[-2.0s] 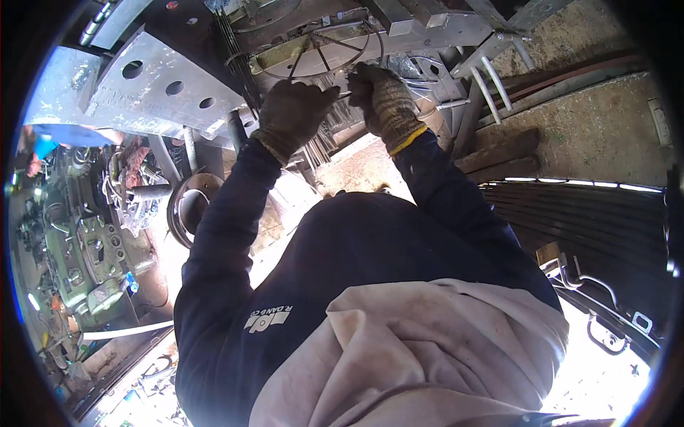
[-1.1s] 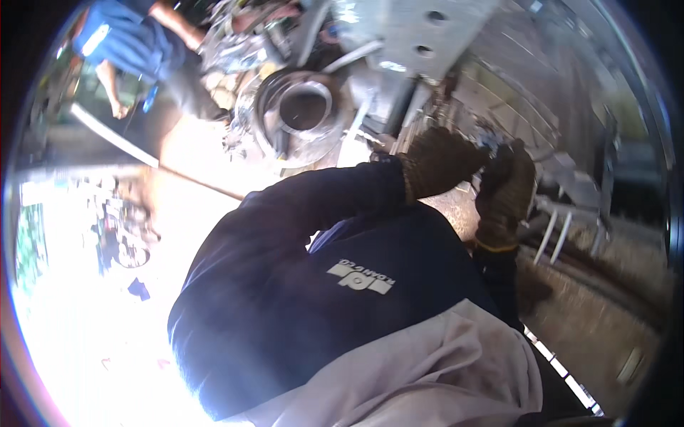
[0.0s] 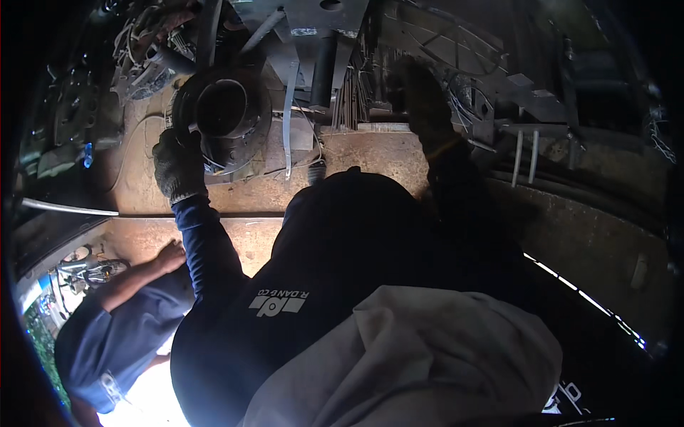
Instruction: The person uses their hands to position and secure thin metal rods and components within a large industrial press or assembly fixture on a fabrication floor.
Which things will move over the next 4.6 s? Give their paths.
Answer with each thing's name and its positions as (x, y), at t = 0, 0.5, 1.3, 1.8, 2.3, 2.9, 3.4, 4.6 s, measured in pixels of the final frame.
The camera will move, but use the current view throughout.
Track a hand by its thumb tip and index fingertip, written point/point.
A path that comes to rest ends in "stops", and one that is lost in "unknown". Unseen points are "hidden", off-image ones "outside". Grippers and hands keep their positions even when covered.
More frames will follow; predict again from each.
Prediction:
thin metal rod: hidden hidden (377, 139) (474, 120) (491, 98) (494, 100) (492, 98) (486, 81)
left hand: (193, 136)/(179, 136) (202, 109)/(187, 100) (391, 96)/(396, 100) (456, 115)/(443, 91) (452, 33)/(446, 11) (449, 29)/(436, 17) stops
right hand: (406, 62)/(387, 69) (356, 52)/(384, 60) (368, 170)/(376, 177) (454, 155)/(456, 143) (466, 166)/(482, 143) (484, 160)/(477, 149) (480, 155)/(470, 140) (467, 93)/(448, 83)

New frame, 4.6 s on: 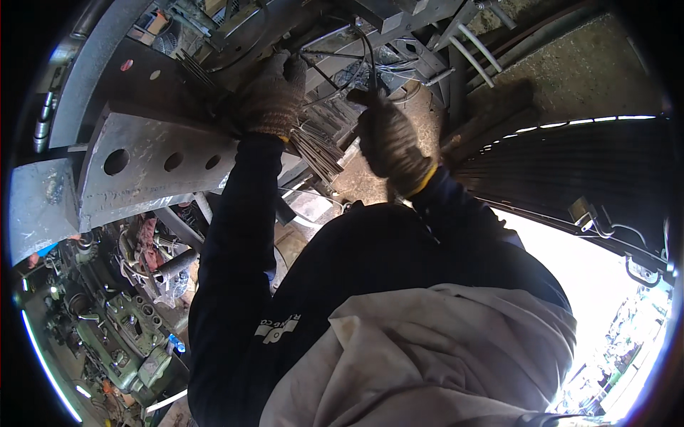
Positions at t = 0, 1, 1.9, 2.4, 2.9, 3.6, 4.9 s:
thin metal rod: (371, 62) (363, 45) (354, 56) (368, 65) (382, 47) (388, 59) (361, 43)
left hand: (301, 60)/(287, 60) (303, 65)/(289, 67) (358, 99)/(344, 97) (340, 138)/(337, 140) (407, 151)/(395, 123) (405, 136)/(398, 125) (360, 122)/(362, 107)
right hand: (368, 92)/(350, 96) (364, 62)/(345, 70) (352, 129)/(347, 107) (361, 138)/(359, 125) (402, 108)/(391, 89) (397, 83)/(392, 94) (375, 38)/(336, 47)

